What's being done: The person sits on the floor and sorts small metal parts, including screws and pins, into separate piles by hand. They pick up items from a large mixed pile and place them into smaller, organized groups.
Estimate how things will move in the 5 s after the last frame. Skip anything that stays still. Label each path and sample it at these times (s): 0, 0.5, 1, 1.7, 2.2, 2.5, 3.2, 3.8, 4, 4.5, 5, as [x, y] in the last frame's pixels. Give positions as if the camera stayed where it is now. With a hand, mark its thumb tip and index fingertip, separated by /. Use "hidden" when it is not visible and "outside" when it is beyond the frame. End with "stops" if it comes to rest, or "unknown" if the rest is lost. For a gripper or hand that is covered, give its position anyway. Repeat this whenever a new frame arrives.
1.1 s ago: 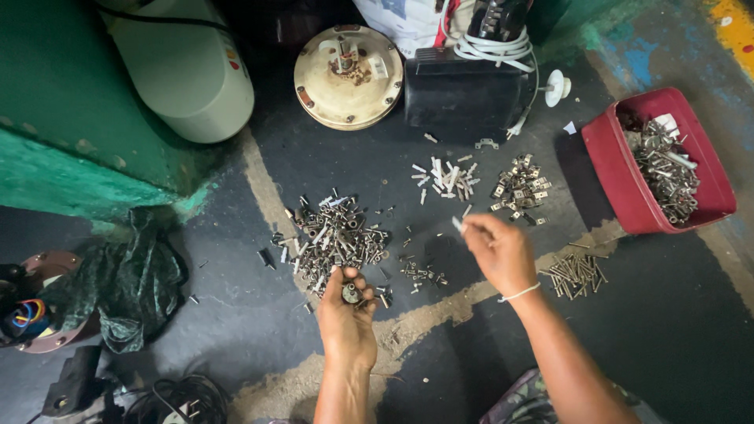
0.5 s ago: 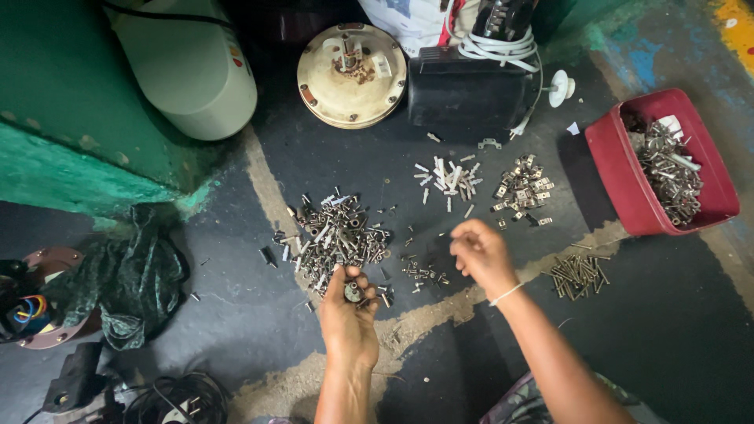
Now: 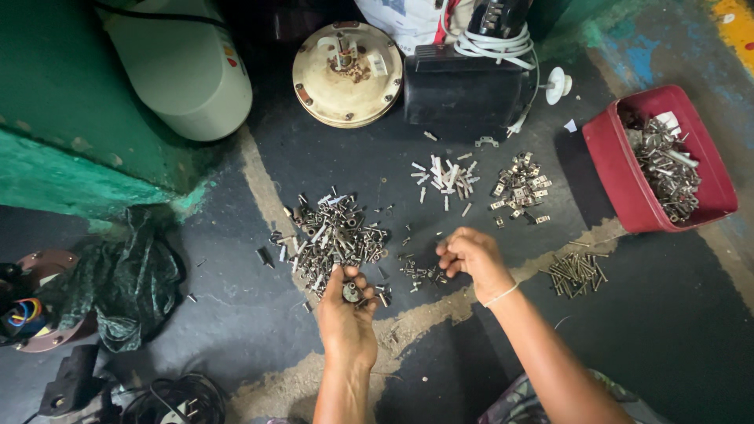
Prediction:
right hand: [453, 246]/[452, 249] [437, 268]/[439, 266] [427, 258]/[424, 236] [424, 265]/[425, 258] [439, 254]/[439, 250] [428, 271]/[433, 263] [436, 259]/[440, 258] [443, 264]/[448, 258] [443, 269]/[451, 264] [444, 270]/[453, 261] [441, 278]/[447, 276]

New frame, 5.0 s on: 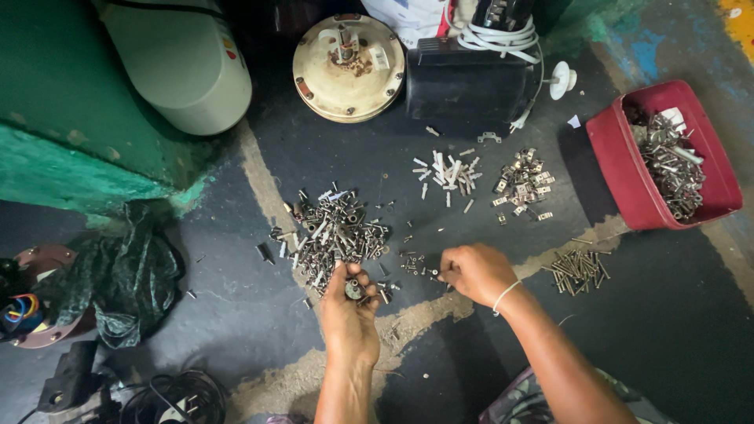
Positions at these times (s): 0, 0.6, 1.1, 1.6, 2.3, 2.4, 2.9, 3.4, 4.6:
handful of metal parts with round disc: [353, 289] [354, 288] [354, 288] [354, 288] [364, 290] [371, 291] [419, 297] [468, 265] hidden
left hand: [338, 266]/[354, 272] [338, 266]/[354, 273] [339, 266]/[355, 272] [338, 266]/[354, 272] [343, 268]/[362, 275] [350, 267]/[371, 272] [404, 284]/[424, 279] [416, 287]/[415, 271] [361, 273]/[288, 255]
right hand: [441, 275]/[447, 272] [457, 268]/[463, 255] [447, 276]/[456, 272] [449, 278]/[455, 272] [445, 276]/[448, 275] [437, 280]/[440, 276] [434, 271]/[423, 271] [470, 241]/[460, 251] [437, 315]/[469, 250]

